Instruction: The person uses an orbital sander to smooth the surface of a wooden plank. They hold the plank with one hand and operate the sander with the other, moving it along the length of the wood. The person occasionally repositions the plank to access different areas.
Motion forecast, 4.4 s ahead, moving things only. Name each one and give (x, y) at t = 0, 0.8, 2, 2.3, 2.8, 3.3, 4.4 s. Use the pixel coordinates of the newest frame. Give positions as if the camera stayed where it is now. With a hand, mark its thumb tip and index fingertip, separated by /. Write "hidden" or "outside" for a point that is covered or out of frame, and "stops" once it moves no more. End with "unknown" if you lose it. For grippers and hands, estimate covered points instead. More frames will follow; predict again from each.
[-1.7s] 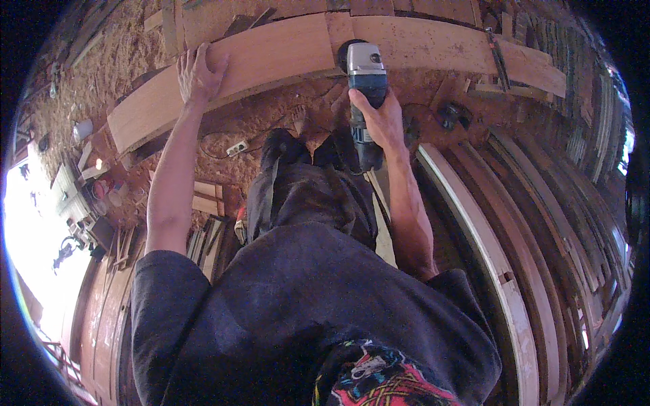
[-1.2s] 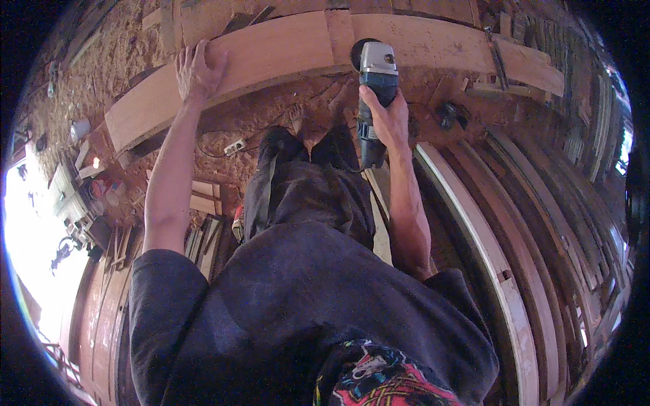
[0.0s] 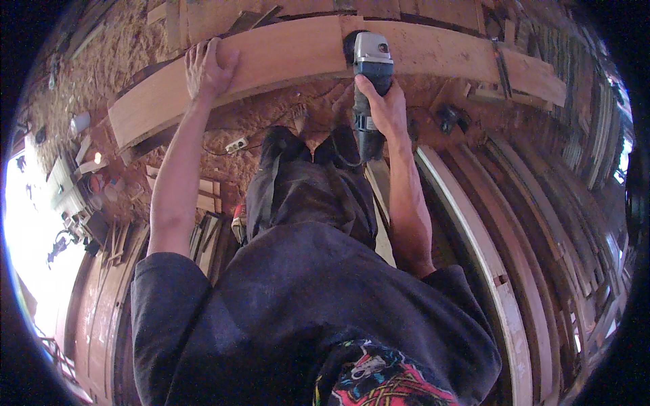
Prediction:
teal and silver power sander: (372, 83) (378, 56) (366, 48) (380, 49) (379, 55) (367, 50) (367, 59)
right hand: (357, 78)/(366, 82) (362, 49)/(369, 51) (351, 37)/(357, 43) (364, 37)/(370, 42) (366, 42)/(370, 46) (352, 40)/(357, 46) (351, 50)/(359, 53)

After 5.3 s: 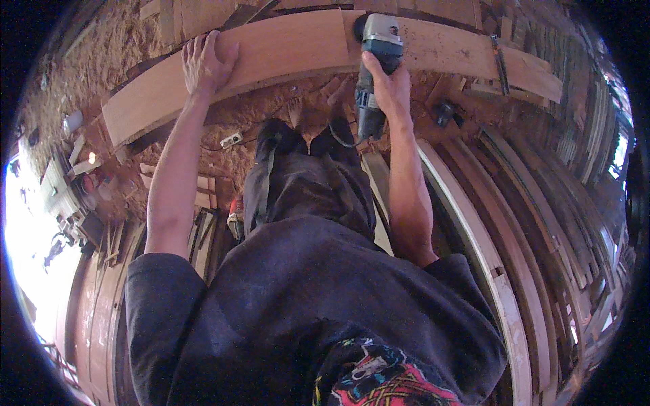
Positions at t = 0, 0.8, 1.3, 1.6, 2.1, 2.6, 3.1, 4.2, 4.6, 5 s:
teal and silver power sander: (378, 65) (382, 74) (372, 79) (377, 82) (379, 91) (377, 93) (374, 88) (431, 85) (465, 138) (483, 130)
left hand: (235, 46)/(215, 30) (234, 46)/(214, 30) (235, 46)/(213, 30) (235, 45)/(213, 31) (236, 45)/(212, 29) (235, 45)/(213, 29) (234, 46)/(213, 30) (282, 69)/(272, 42) (429, 180)/(444, 155) (442, 170)/(465, 152)
right hand: (364, 57)/(368, 61) (368, 63)/(370, 68) (357, 73)/(369, 72) (359, 76)/(367, 77) (363, 85)/(370, 85) (361, 87)/(370, 87) (361, 81)/(369, 82) (434, 74)/(424, 77) (476, 135)/(454, 130) (496, 129)/(471, 121)

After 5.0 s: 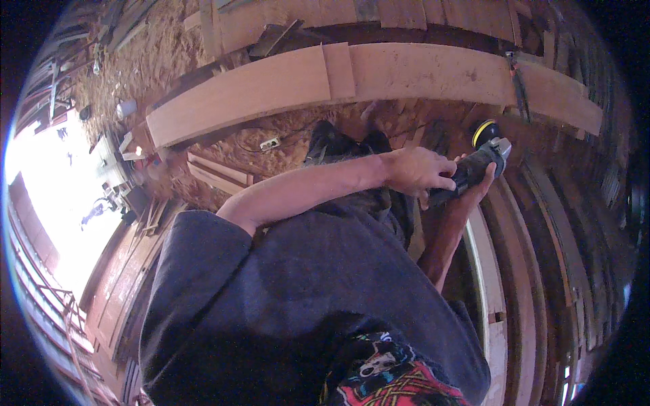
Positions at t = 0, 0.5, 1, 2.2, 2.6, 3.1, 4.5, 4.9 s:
teal and silver power sander: (473, 167) (516, 125) (473, 73) (472, 79) (465, 78) stops
pale wooden plank with tenon ends: (252, 89) (252, 89) (248, 92) (258, 107) (254, 103) (257, 114) (230, 241) (231, 250)
left hand: (424, 205)/(453, 189) (315, 74)/(288, 35) (291, 82)/(273, 53) (308, 93)/(293, 64) (300, 88)/(279, 68) (213, 123)/(220, 124) (230, 259)/(219, 251) (234, 272)/(224, 260)
right hand: (497, 166)/(471, 155) (535, 147)/(510, 110) (460, 81)/(487, 68) (456, 87)/(492, 77) (399, 55)/(383, 72) (372, 66)/(364, 68) (213, 257)/(202, 250) (200, 260)/(195, 257)

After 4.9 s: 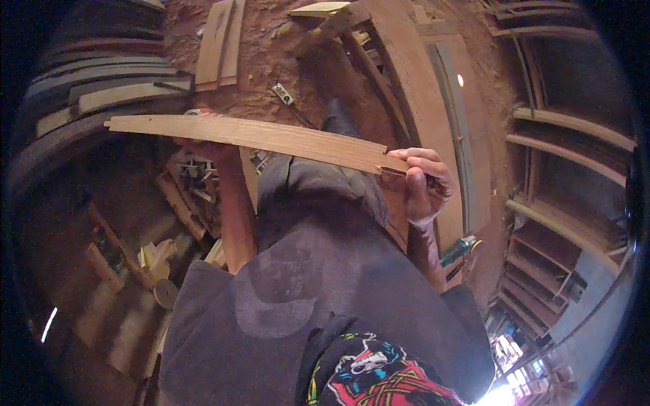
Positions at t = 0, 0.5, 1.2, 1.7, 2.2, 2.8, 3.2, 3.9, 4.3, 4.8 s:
pale wooden plank with tenon ends: (254, 136) (254, 121) (269, 32) (310, 3) (329, 9) (318, 6) stops
wide reddish plank with dark knot: (212, 44) (212, 44) (212, 44) (212, 44) (212, 44) (212, 44) (212, 54) (214, 17) outside (242, 34)
left hand: (176, 141)/(191, 115) (173, 137)/(189, 106) (213, 33)/(218, 42) (188, 153)/(187, 161) (189, 108)/(189, 113) (236, 106)/(217, 107) (225, 107)/(206, 111) (232, 101)/(219, 108) (221, 50)/(221, 58) (258, 84)/(268, 67)
right hand: (407, 171)/(408, 162) (414, 155)/(405, 110) (313, 33)/(314, 30) (318, 5)/(317, 8) (355, 22)/(364, 25) (239, 86)/(243, 84) (220, 95)/(224, 96) (231, 14)/(234, 21) outside (245, 31)/(258, 24)

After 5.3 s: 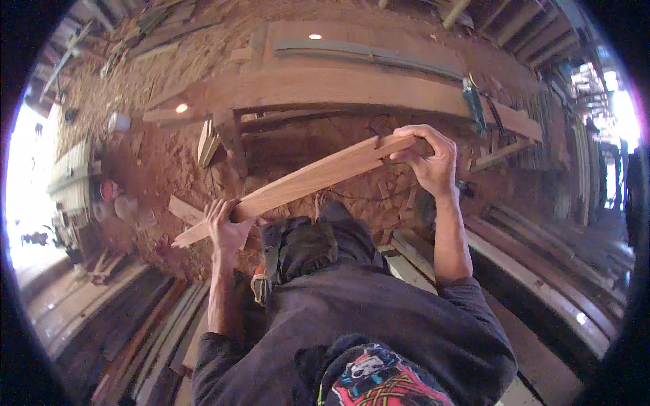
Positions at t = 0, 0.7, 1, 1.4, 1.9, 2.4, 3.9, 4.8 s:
wide reddish plank with dark knot: (297, 187) (357, 148) (361, 109) (331, 49) (310, 65) (326, 55) (359, 39) (330, 86)
left hand: (257, 214)/(239, 202) (281, 183)/(263, 169) (283, 138)/(274, 118) (306, 83)/(302, 64) (331, 77)/(314, 72) (365, 103)/(348, 66) (331, 53)/(326, 33) (339, 114)/(337, 100)
right hand: (389, 153)/(400, 131) (452, 125)/(455, 108) (452, 103)/(454, 91) (436, 118)/(441, 111) (435, 84)/(431, 93) (423, 74)/(419, 83) (436, 58)/(425, 63) (465, 111)/(479, 107)

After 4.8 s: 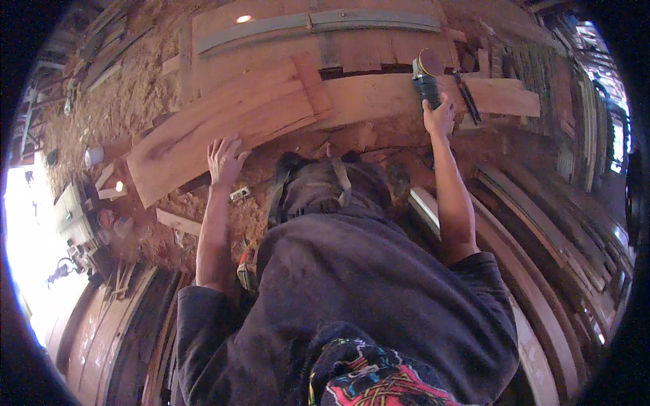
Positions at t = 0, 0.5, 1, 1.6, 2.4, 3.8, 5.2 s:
teal and silver power sander: (430, 91) (424, 90) (440, 114) (400, 139) (367, 179) (318, 165) (322, 164)
wide reddish plank with dark knot: (232, 120) (225, 126) (209, 140) stops
left hand: (245, 153)/(239, 139) (300, 93)/(275, 72) (287, 122)/(261, 103) (384, 189)/(366, 153) (278, 149)/(259, 126) unknown
right hand: (422, 100)/(444, 93) (410, 98)/(434, 88) (440, 121)/(427, 109) (394, 131)/(391, 127) (362, 174)/(370, 164) (304, 166)/(329, 160) (309, 166)/(335, 158)

